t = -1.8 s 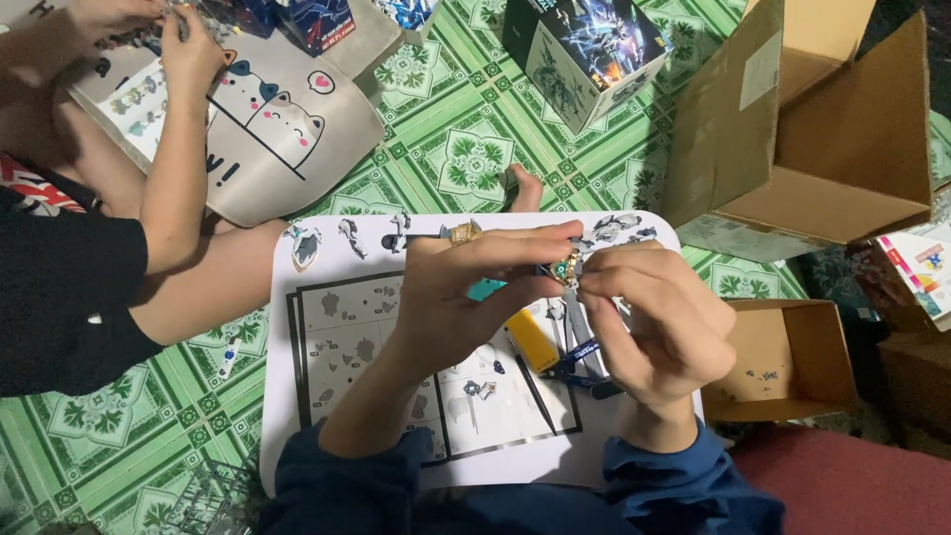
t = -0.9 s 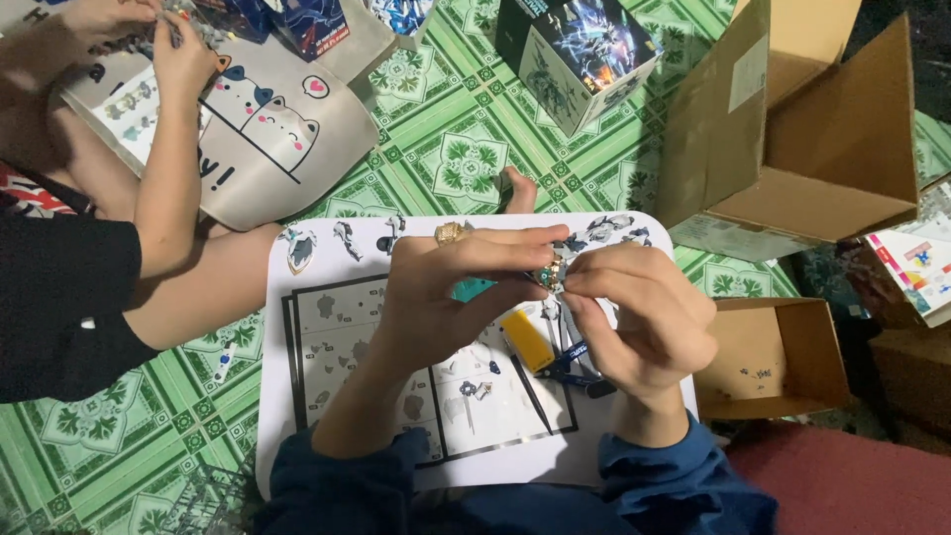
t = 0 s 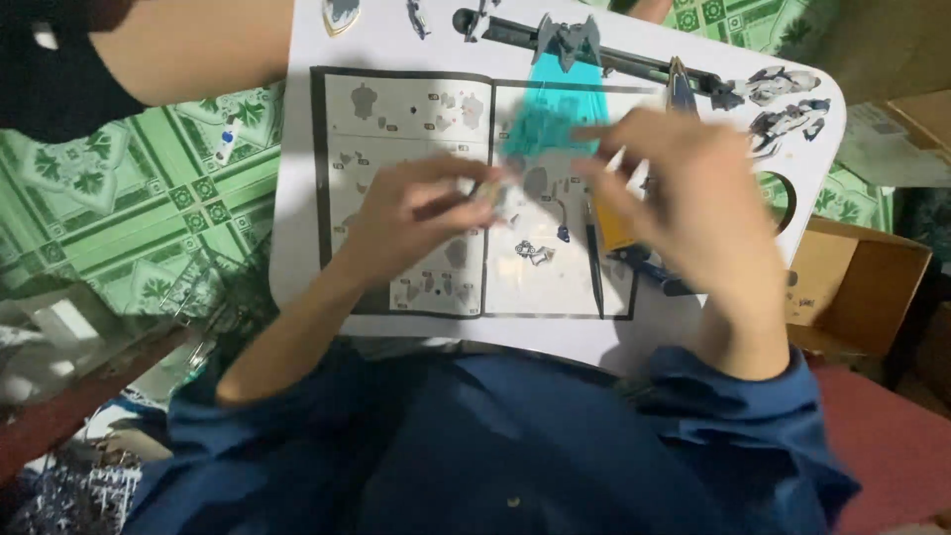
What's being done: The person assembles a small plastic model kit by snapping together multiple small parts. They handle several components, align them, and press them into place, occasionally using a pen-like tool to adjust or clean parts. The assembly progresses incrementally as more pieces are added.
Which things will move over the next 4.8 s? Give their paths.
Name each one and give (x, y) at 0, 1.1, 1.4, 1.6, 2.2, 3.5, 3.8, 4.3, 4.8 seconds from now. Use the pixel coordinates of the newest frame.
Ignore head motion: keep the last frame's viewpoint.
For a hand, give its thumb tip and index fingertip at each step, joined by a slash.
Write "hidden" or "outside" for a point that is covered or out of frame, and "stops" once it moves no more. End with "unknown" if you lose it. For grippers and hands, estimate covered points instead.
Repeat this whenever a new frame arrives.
gray and white model subassembly: (492, 192) (440, 248) (442, 244) (446, 246) (484, 251) (510, 270) (517, 273) (513, 276) (508, 265)
small white armor piece: (542, 256) (514, 224) (504, 223) (505, 222) (493, 250) hidden hidden hidden hidden
left hand: (487, 210)/(502, 180) (421, 248)/(448, 226) (435, 257)/(437, 224) (441, 264)/(443, 228) (478, 273)/(479, 231) (505, 286)/(501, 255) (505, 288)/(499, 265) (500, 293)/(501, 261) (496, 276)/(502, 240)
right hand: (594, 163)/(597, 146) (534, 233)/(528, 222) (513, 244)/(513, 218) (513, 241)/(518, 219) (512, 265)/(518, 244) (532, 287)/(550, 266) (538, 289)/(552, 263) (523, 290)/(523, 261) (518, 278)/(518, 262)

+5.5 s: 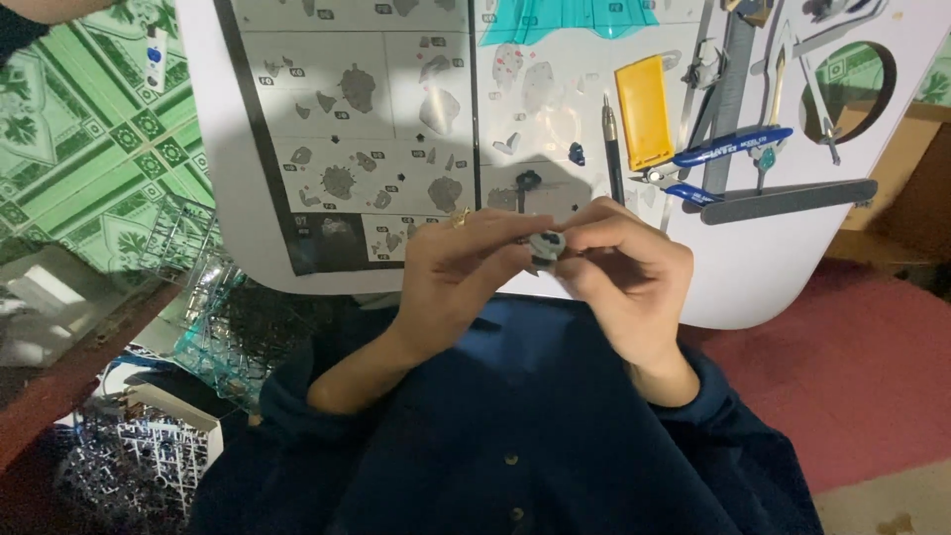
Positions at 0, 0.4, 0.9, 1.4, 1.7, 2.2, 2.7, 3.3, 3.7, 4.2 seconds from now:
gray and white model subassembly: (545, 248) (540, 233) (516, 216) (454, 210) (445, 208) (441, 219) (462, 196) (469, 200) (472, 202) (480, 205)
small dark gray model piece: (528, 181) (528, 181) (528, 181) (528, 181) (535, 171) (524, 181) (514, 190) (546, 200) (581, 204) (588, 177)
left hand: (523, 257)/(543, 222) (522, 229)/(536, 198) (490, 223)/(513, 191) (443, 226)/(452, 187) (438, 219)/(441, 183) (442, 249)/(439, 187) (444, 205)/(464, 161) (454, 202)/(477, 165) (453, 207)/(479, 169) (477, 232)/(478, 172)
right hand: (565, 262)/(565, 246) (544, 246)/(557, 197) (532, 242)/(542, 185) (573, 197)/(576, 171) (549, 191)/(547, 162) (484, 225)/(477, 205) (526, 220)/(526, 196) (532, 211)/(539, 171) (574, 208)/(566, 171) (599, 177)/(578, 166)

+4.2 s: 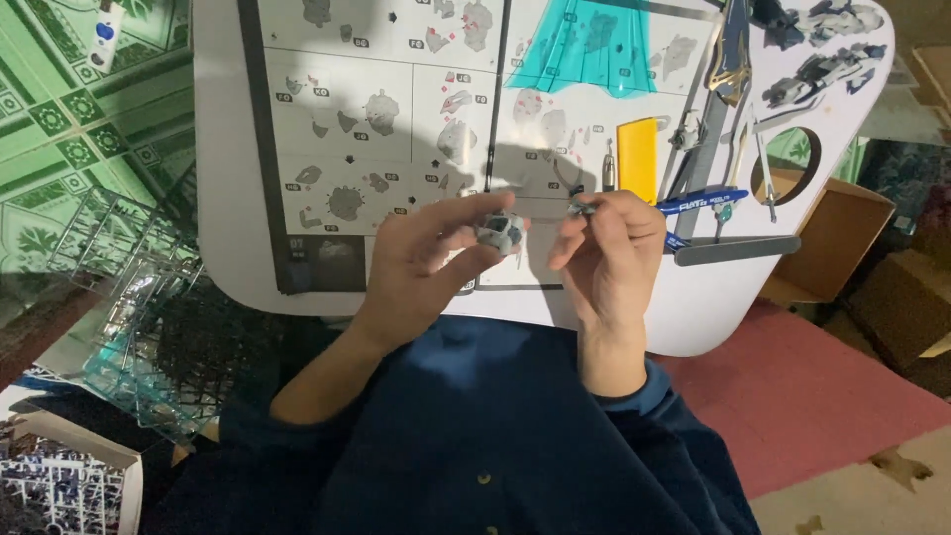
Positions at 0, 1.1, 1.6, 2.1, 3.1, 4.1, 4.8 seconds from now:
gray and white model subassembly: (501, 232) (536, 258) (542, 259) (552, 261) (544, 276) (568, 261) (573, 253)
small dark gray model piece: (581, 210) (559, 251) (570, 252) (575, 255) (564, 268) hidden hidden
left hand: (496, 257)/(501, 201) (540, 291)/(536, 231) (548, 294)/(544, 232) (554, 293)/(552, 228) (548, 311)/(552, 255) (566, 290)/(582, 227) (565, 285)/(570, 228)
right hand: (607, 213)/(587, 202) (559, 272)/(568, 253) (584, 270)/(588, 248) (588, 275)/(591, 254) (563, 292)/(573, 265) (576, 276)/(587, 235) (593, 277)/(586, 218)

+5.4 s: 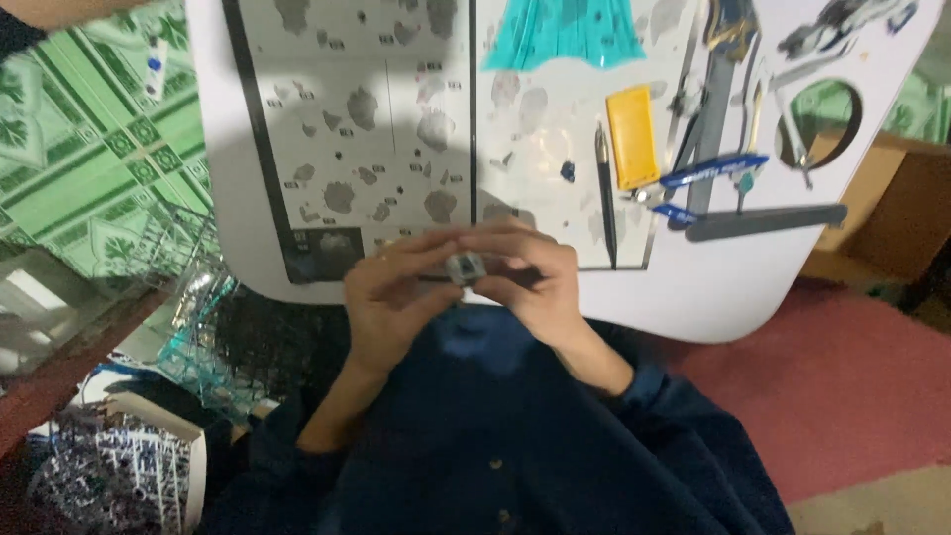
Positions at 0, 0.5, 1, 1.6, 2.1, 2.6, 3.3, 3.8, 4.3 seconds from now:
gray and white model subassembly: (465, 267) (448, 281) (453, 280) (470, 293) (498, 304) (499, 241) (491, 229) (479, 229) (481, 229)
small dark blue model piece: (568, 171) (568, 171) (568, 171) (568, 171) (568, 171) (568, 171) (540, 189) (536, 199) (513, 242)
left hand: (458, 293)/(452, 244) (442, 302)/(438, 260) (446, 298)/(441, 250) (466, 306)/(453, 266) (487, 326)/(474, 285) (484, 258)/(479, 230) (490, 240)/(487, 210) (476, 249)/(470, 205) (460, 239)/(469, 204)
right hand: (480, 289)/(471, 248) (456, 302)/(452, 263) (472, 295)/(461, 260) (484, 307)/(479, 271) (517, 311)/(517, 279) (524, 260)/(527, 224) (542, 205)/(549, 176) (546, 207)/(546, 195) (523, 256)/(529, 233)

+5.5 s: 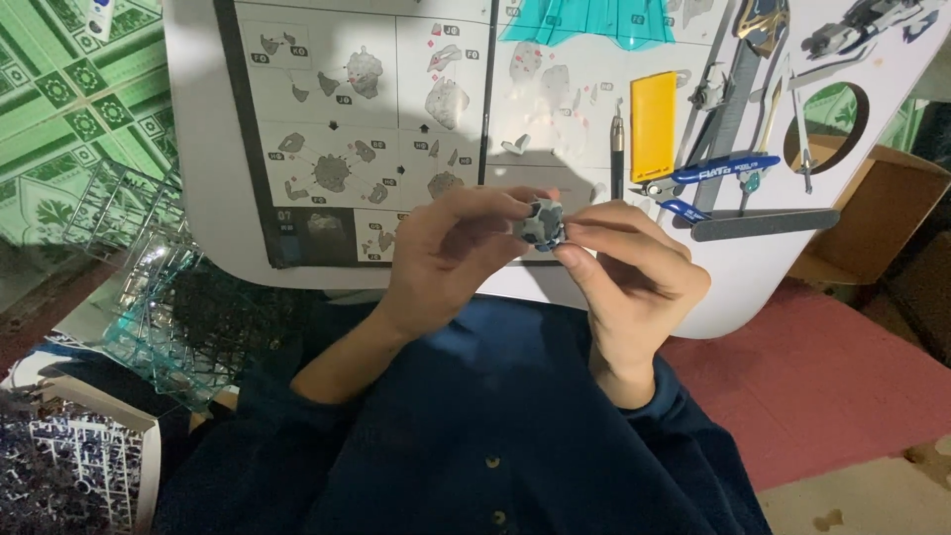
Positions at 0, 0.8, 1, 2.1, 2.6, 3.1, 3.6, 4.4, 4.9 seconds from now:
gray and white model subassembly: (541, 224) (549, 233) (557, 236) (561, 248) (570, 251) (570, 254) (583, 279) (577, 291) (578, 269)
small dark blue model piece: (557, 236) (563, 251) (567, 257) (601, 264) (597, 257) (593, 263) (610, 282) (608, 300) (612, 269)
left hand: (516, 247)/(521, 211) (528, 259)/(530, 216) (543, 265)/(535, 220) (531, 263)/(542, 227) (539, 276)/(538, 238) (540, 279)/(543, 243) (559, 302)/(576, 242) (559, 321)/(572, 237) (564, 300)/(576, 234)
right hand: (557, 247)/(575, 226) (573, 244)/(584, 230) (580, 255)/(586, 233) (621, 284)/(623, 260) (587, 277)/(613, 256) (583, 276)/(608, 262) (593, 294)/(630, 277) (605, 308)/(627, 287) (627, 282)/(623, 269)

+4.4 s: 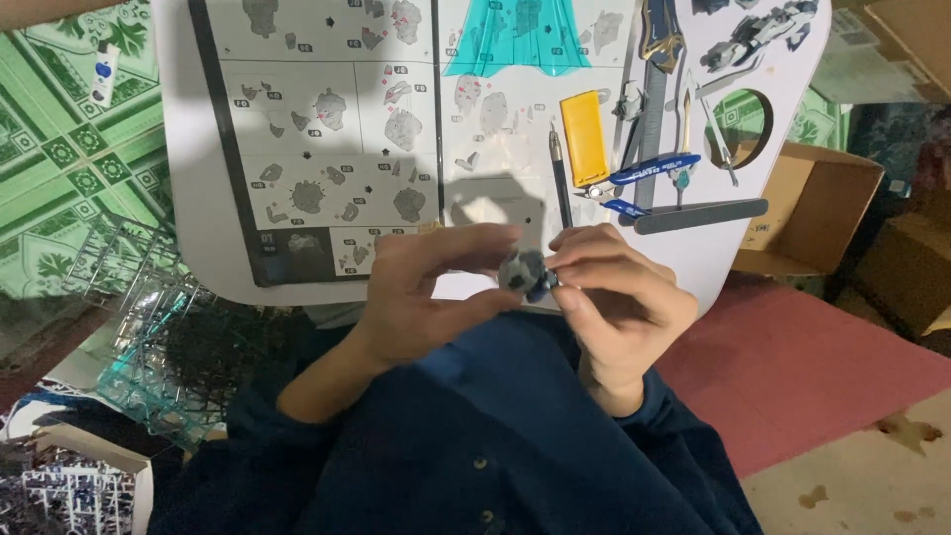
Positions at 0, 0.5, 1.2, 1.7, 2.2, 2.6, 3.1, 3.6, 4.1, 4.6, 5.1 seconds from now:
gray and white model subassembly: (525, 275) (523, 257) (556, 276) (551, 283) (558, 322) (552, 310) (394, 229) (406, 237) (421, 220) (424, 223) (407, 208)
small dark blue model piece: (550, 279) (555, 258) (583, 263) (595, 268) (597, 304) (572, 280) (447, 169) stops
small white angled model piece: (465, 162) (465, 162) (465, 162) (465, 162) (465, 162) (465, 162) (465, 162) (469, 187) (472, 211) (467, 219) (492, 218)
left hand: (513, 304)/(513, 230) (515, 284)/(518, 227) (554, 318)/(542, 242) (548, 322)/(533, 249) (552, 358)/(551, 302) (546, 348)/(540, 292) (400, 250)/(379, 199) (409, 258)/(398, 212) (442, 240)/(414, 192) (453, 217)/(427, 196) (419, 225)/(411, 184)
right hand: (548, 286)/(563, 266) (570, 268)/(565, 257) (588, 273)/(582, 250) (595, 283)/(604, 260) (598, 300)/(607, 285) (584, 289)/(581, 274) (581, 200)/(581, 186) (474, 197)/(470, 160) (483, 226)/(480, 201) (481, 233)/(478, 207) (506, 230)/(503, 210)

